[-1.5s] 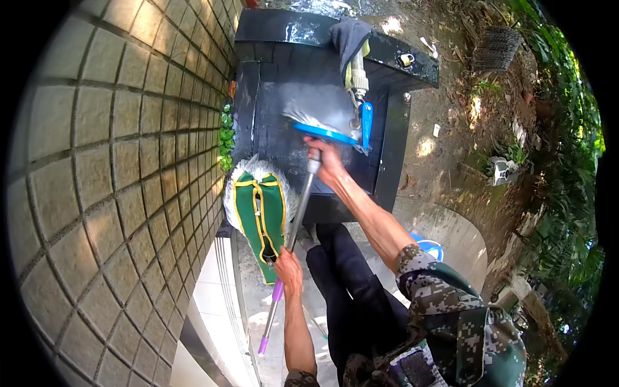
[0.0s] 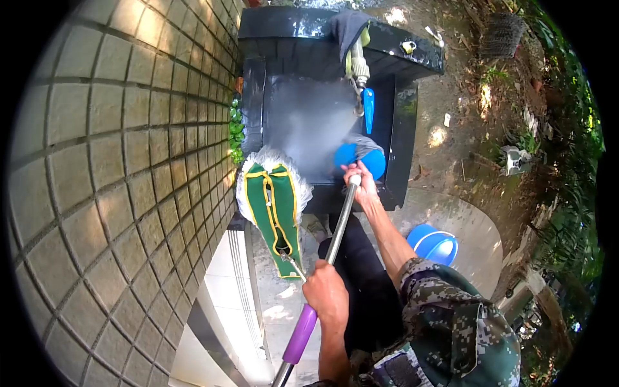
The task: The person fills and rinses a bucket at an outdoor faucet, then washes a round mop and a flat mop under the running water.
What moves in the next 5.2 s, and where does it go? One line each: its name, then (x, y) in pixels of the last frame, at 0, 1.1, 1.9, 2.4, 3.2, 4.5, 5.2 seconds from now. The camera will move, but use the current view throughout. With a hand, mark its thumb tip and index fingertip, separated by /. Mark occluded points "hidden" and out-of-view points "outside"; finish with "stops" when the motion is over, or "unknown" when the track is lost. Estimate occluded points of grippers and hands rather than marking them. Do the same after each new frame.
round mop with blue head and purple grips: (359, 160) (305, 141) (315, 145) (336, 134) (350, 142) (340, 130) (342, 126)
left hand: (327, 271)/(326, 274) (319, 286)/(301, 267) (305, 275)/(302, 274) (328, 248)/(324, 256) (304, 260)/(298, 260) (299, 254)/(292, 252) (305, 242)/(300, 243)
right hand: (359, 159)/(344, 162) (307, 152)/(291, 150) (308, 154)/(302, 151) (325, 146)/(322, 142) (335, 154)/(334, 139) (329, 145)/(330, 134) (330, 141)/(326, 126)

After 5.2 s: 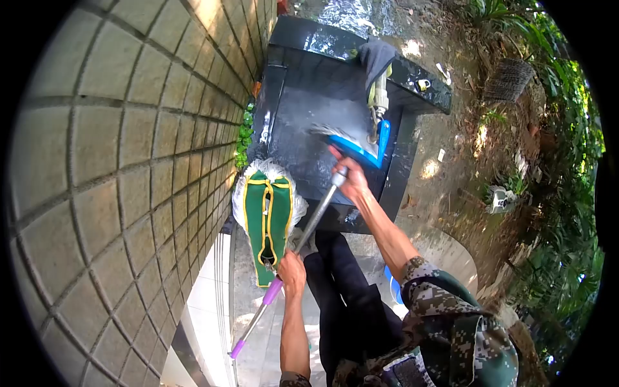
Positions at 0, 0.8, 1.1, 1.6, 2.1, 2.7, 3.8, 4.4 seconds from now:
round mop with blue head and purple grips: (352, 149) (363, 169) (370, 171) (359, 164) (367, 175) (384, 215) (252, 208) (246, 225)
green flat mop with grey fringe: (267, 215) (267, 215) (267, 215) (267, 215) (267, 215) (267, 215) (305, 257) (324, 268)
left hand: (297, 255)/(292, 255) (294, 274)/(289, 272) (289, 276)/(285, 274) (286, 264)/(283, 263) (297, 279)/(292, 278) (332, 261)/(327, 258) (259, 263)/(257, 263) (261, 274)/(254, 272)
right hand: (340, 162)/(337, 146) (347, 180)/(345, 172) (350, 181)/(351, 173) (343, 174)/(341, 159) (352, 187)/(349, 171) (369, 235)/(365, 212) (339, 250)/(343, 241) (372, 261)/(377, 247)

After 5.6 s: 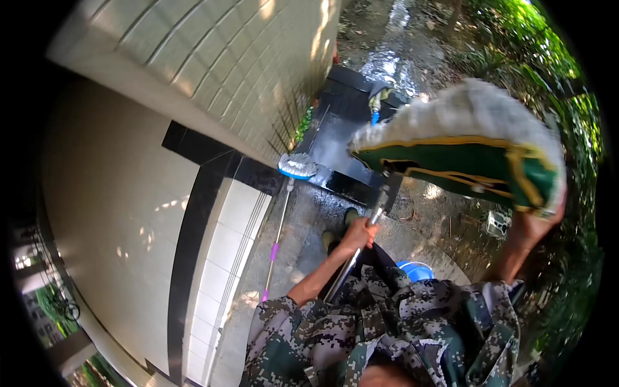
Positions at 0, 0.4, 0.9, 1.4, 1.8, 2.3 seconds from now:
green flat mop with grey fringe: (459, 155) (357, 190) (360, 190) (356, 158) (352, 165) (353, 178)
left hand: (378, 224)/(373, 231) (350, 222)/(351, 222) (350, 209)/(355, 212) (352, 162)/(357, 166) (349, 164)/(347, 164) (350, 185)/(348, 183)
right hand: (526, 188)/(545, 173) (395, 211)/(403, 195) (386, 229)/(385, 221) (402, 168)/(399, 152) (380, 139)/(376, 140) (384, 161)/(379, 167)

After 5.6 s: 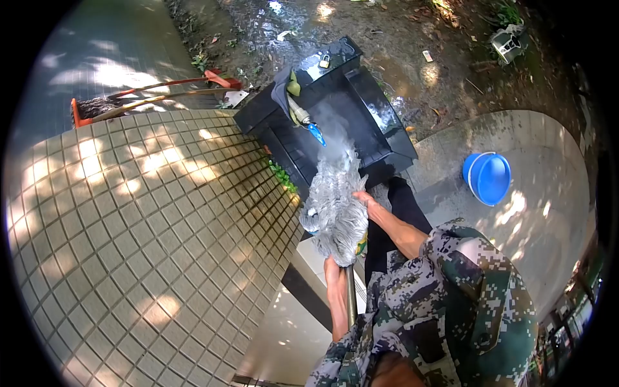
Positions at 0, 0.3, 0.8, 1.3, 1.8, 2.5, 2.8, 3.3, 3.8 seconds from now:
green flat mop with grey fringe: (338, 201) (336, 210) (336, 210) (337, 219) (337, 225) (341, 226) (340, 209) (338, 195) (339, 199)
right hand: (353, 195)/(347, 197) (350, 203)/(342, 204) (354, 199)/(345, 203) (356, 205)/(350, 207) (348, 205)/(342, 209) (354, 212)/(346, 211) (356, 195)/(349, 193) (357, 182)/(349, 180) (352, 184)/(347, 183)

